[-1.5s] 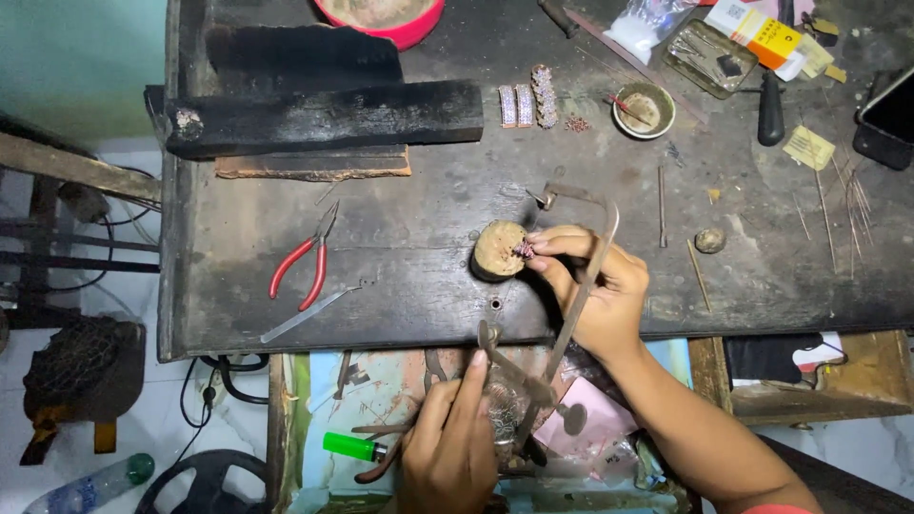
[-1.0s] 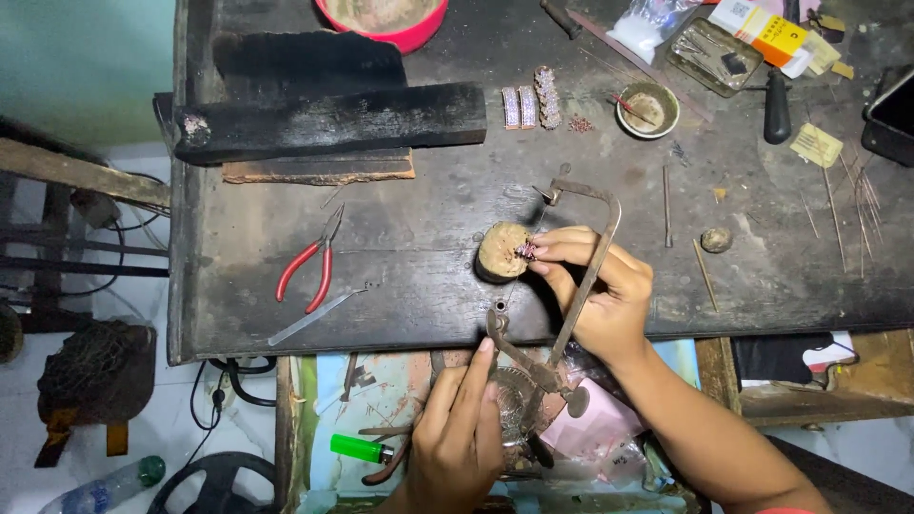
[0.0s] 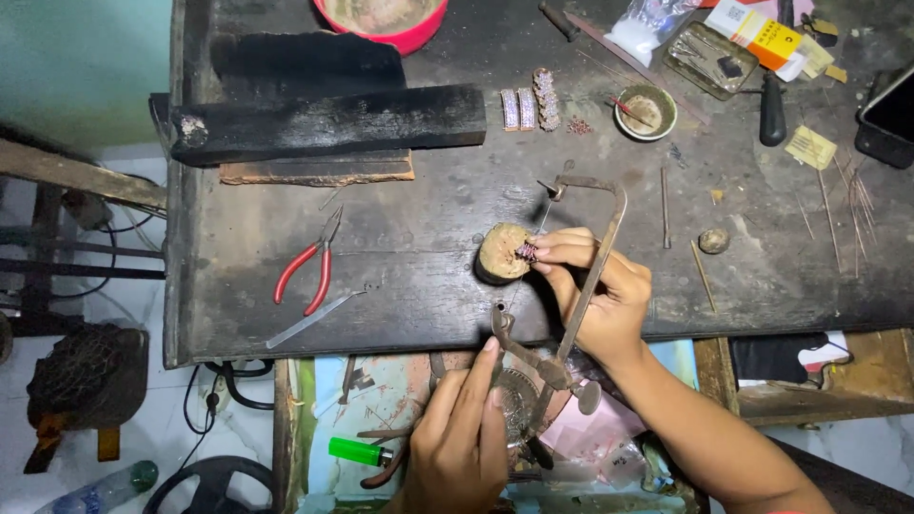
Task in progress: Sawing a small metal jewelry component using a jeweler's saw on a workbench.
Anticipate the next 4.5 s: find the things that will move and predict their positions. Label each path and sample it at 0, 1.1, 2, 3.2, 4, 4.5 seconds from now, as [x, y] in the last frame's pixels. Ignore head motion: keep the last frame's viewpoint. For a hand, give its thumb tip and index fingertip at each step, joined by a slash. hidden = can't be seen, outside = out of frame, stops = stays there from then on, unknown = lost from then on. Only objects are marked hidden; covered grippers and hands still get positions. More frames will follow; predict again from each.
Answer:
jeweler's saw: [577, 311] [578, 305] [573, 305] [560, 337] [577, 324] [569, 346]
left hand: [491, 390]/[495, 342] [491, 382]/[494, 338] [489, 387]/[488, 343] [479, 412]/[478, 373] [493, 381]/[490, 403] [484, 407]/[483, 379]

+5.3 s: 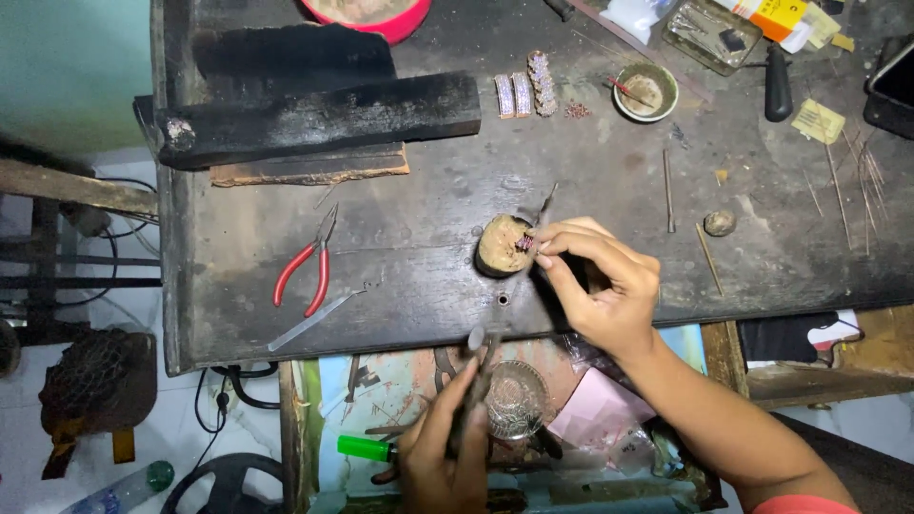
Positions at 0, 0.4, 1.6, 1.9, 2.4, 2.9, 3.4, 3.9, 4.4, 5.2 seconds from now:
jeweler's saw: [503, 317] [454, 320] [440, 302] [440, 297] [433, 314] [436, 312] [591, 318] [590, 309] [582, 330] [573, 347]
left hand: [481, 404]/[476, 364] [477, 402]/[477, 361] [476, 388]/[490, 347] [476, 389]/[488, 347] [470, 397]/[481, 357] [472, 394]/[480, 354] [489, 393]/[487, 358] [493, 378]/[492, 340] [487, 399]/[485, 354] [479, 409]/[481, 371]

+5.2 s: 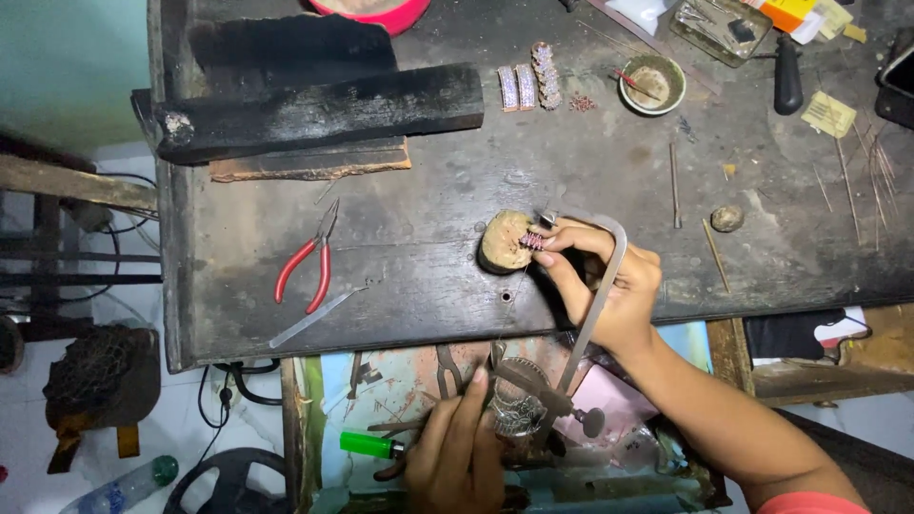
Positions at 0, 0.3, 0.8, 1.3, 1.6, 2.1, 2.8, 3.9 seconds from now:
jeweler's saw: [580, 347] [579, 342] [583, 337] [575, 337] [551, 341] [444, 312] [437, 308] [437, 317]
left hand: [484, 410]/[486, 371] [488, 406]/[487, 374] [488, 402]/[488, 361] [486, 404]/[486, 362] [482, 408]/[480, 367] [475, 396]/[483, 354] stops

